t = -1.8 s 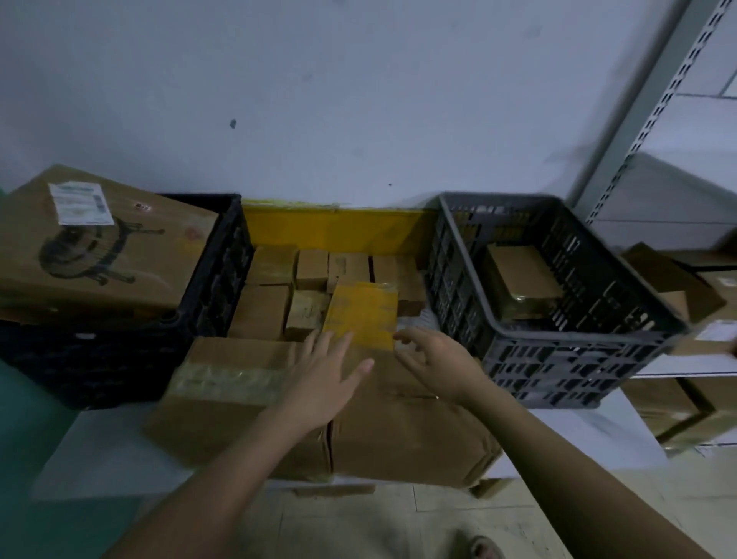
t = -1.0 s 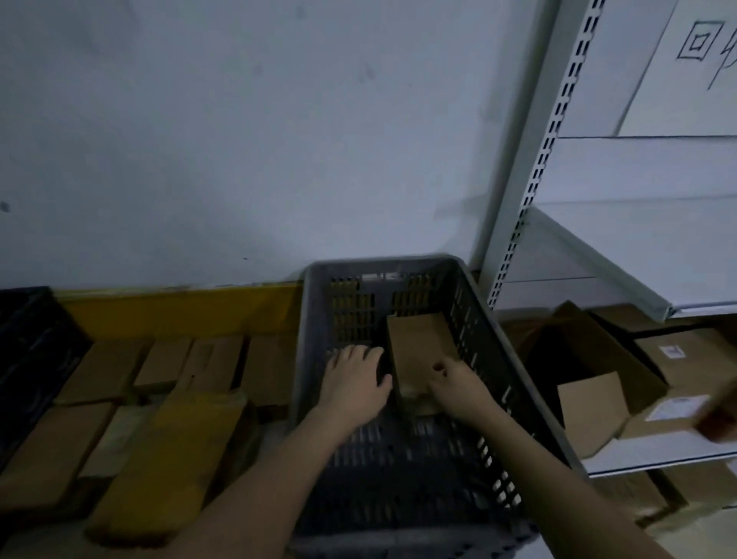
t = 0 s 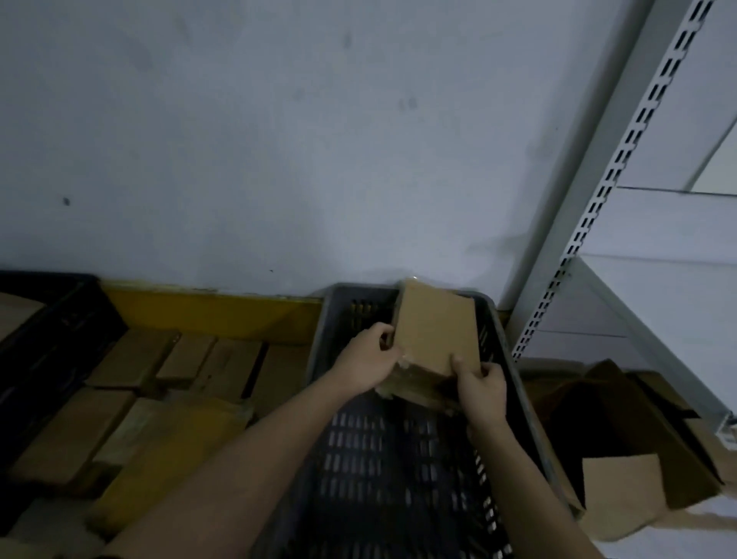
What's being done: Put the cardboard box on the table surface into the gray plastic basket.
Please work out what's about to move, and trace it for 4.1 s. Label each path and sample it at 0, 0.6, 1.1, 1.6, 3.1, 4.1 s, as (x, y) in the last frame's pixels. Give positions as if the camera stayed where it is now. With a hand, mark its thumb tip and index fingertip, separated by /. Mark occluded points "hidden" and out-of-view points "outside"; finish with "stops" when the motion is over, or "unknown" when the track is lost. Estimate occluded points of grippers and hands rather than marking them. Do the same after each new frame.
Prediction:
cardboard box with blue-and-white label: (433, 340) (257, 312) (198, 443) (169, 458) (170, 449) (170, 449)
small taped box with yellowish label: (132, 357) (132, 357) (132, 357) (132, 357) (135, 347) (49, 320)
left hand: (407, 341)/(396, 326) (113, 381)/(127, 352) outside/(32, 454) outside/(14, 429) (5, 359)/(34, 340) (9, 338)/(37, 334)
right hand: (459, 353)/(478, 362) (253, 349)/(283, 357) (165, 490)/(218, 474) (163, 435)/(198, 412) (108, 372)/(135, 347) (58, 299)/(98, 301)

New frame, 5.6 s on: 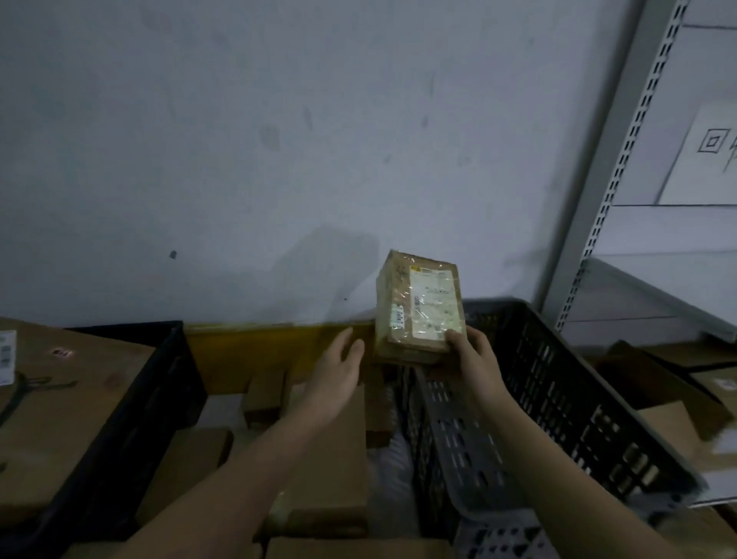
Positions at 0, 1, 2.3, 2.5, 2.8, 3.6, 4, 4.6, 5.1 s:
cardboard box with blue-and-white label: (328, 467) (328, 467) (328, 467) (328, 467) (328, 467) (328, 451) (306, 373) (326, 316) (447, 313)
small taped box with yellowish label: (419, 309) (438, 386) (447, 391) stops
left hand: (359, 335)/(353, 322) (430, 389)/(411, 344) (429, 354)/(416, 358) (362, 340)/(349, 336) (289, 385)/(273, 372) (303, 445)/(292, 427) (316, 371)/(273, 359) (269, 320)/(318, 326) (408, 317)/(401, 313)
right hand: (447, 330)/(452, 324) (456, 389)/(464, 393) (452, 320)/(449, 325) (436, 290)/(432, 290) (374, 332)/(383, 325) (349, 442)/(359, 449) (299, 427)/(323, 369) (427, 336)/(396, 352) (469, 347)/(472, 325)

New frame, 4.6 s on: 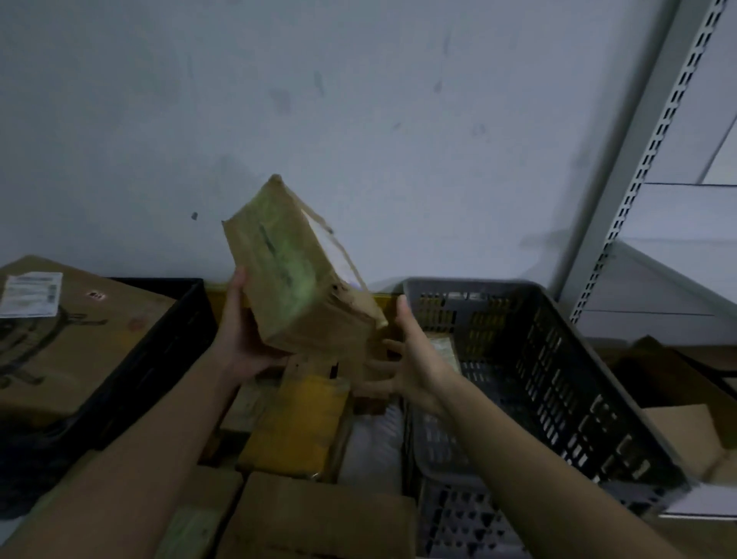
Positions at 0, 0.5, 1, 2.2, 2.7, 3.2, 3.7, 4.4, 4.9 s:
cardboard box with blue-and-white label: (302, 271) (406, 272) (391, 360) (481, 341) (520, 363) (490, 371) (488, 374) (494, 373) (494, 373)
left hand: (248, 270)/(299, 282) (375, 274)/(377, 274) (371, 360)/(397, 280) (408, 341)/(395, 326) (425, 380)/(410, 333) (416, 381)/(407, 333) (417, 382)/(408, 333) (432, 353)/(398, 337) (329, 366)/(308, 354)
right hand: (400, 298)/(376, 315) (438, 310)/(451, 293) (413, 361)/(390, 272) (528, 358)/(527, 361) (548, 364)/(560, 363) (505, 378)/(514, 379) (507, 379)/(523, 382) (427, 317)/(427, 327) (359, 346)/(362, 346)

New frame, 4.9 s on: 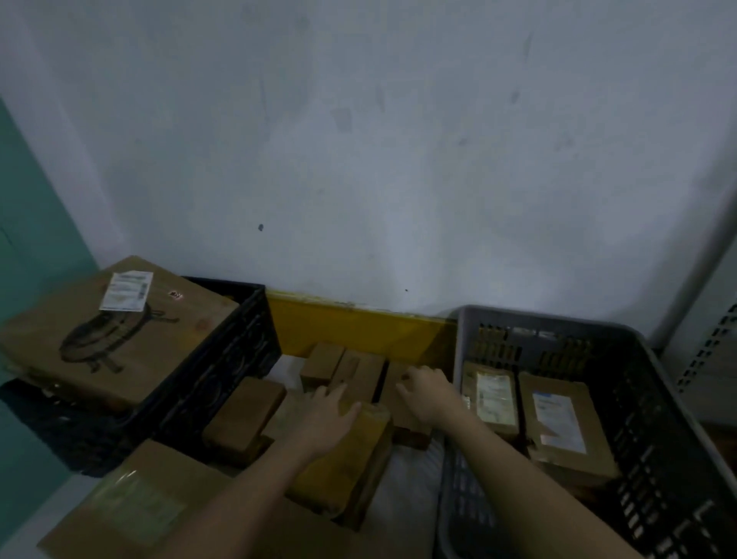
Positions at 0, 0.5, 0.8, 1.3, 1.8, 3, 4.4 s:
small box marked 4-6: (322, 364) (322, 364) (322, 364) (321, 358) (330, 329) (404, 313) (485, 364)
left hand: (362, 398)/(346, 379) (332, 382)/(323, 370) (334, 375)/(318, 363) (333, 371)/(313, 355) (319, 338)/(309, 327) (389, 324)/(378, 307) (463, 421)/(455, 361)
right hand: (397, 381)/(403, 379) (343, 384)/(345, 396) (340, 374)/(348, 375) (348, 383)/(355, 382) (354, 341)/(360, 341) (424, 336)/(426, 329) (495, 373)/(497, 390)

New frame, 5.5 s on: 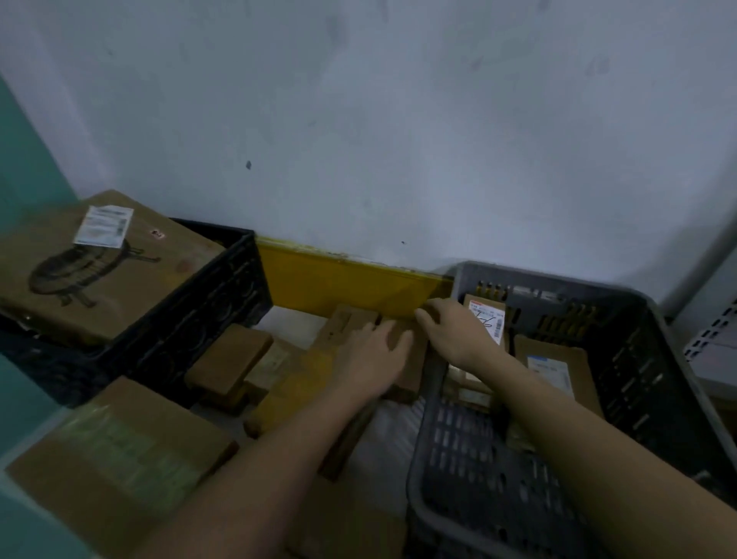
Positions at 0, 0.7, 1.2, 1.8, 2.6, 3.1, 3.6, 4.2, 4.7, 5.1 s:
cardboard box with white label and red sticker: (346, 327) (346, 327) (346, 327) (342, 328) (320, 291) (334, 262) (366, 259) (433, 292) (548, 342) (535, 355)
left hand: (408, 336)/(398, 332) (243, 326)/(252, 325) (251, 346)/(258, 332) (313, 338)/(308, 351) (297, 269)/(297, 259) (327, 256)/(342, 277) (333, 253)/(356, 258) (411, 296)/(389, 288) (460, 379)/(452, 325) (450, 388)/(449, 326)
right hand: (415, 309)/(424, 309) (289, 327)/(295, 329) (299, 330)/(311, 331) (347, 342)/(349, 347) (335, 279)/(343, 281) (323, 319)/(325, 276) (406, 283)/(427, 256) (474, 326)/(475, 310) (585, 366)/(588, 375) (564, 371)/(566, 381)

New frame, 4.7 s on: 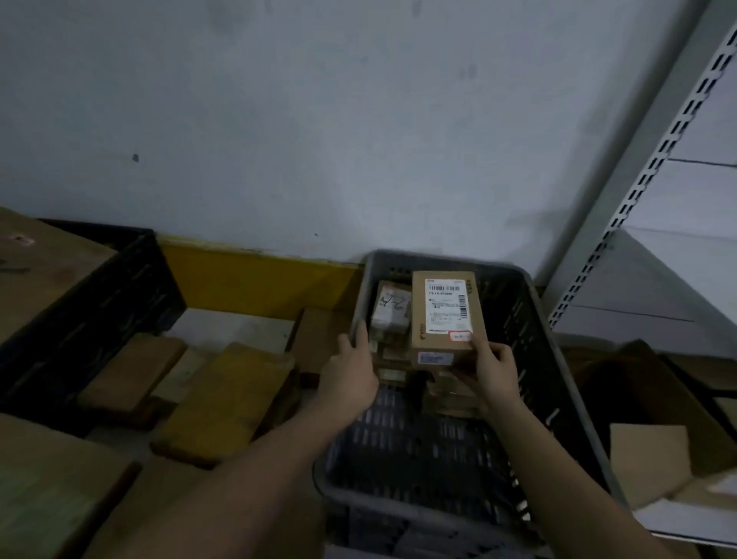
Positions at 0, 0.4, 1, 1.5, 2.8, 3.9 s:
flat plain cardboard box: (319, 339) (319, 339) (319, 339) (319, 339) (318, 335) (269, 251)
left hand: (369, 363)/(360, 314) (361, 373)/(357, 315) (360, 373)/(360, 317) (332, 337)/(324, 321) (283, 332)/(277, 341) (269, 239)/(270, 246)
right hand: (472, 337)/(477, 344) (461, 343)/(464, 351) (450, 348)/(464, 354) (461, 307)/(456, 306) (321, 351)/(345, 342) (276, 287)/(270, 257)

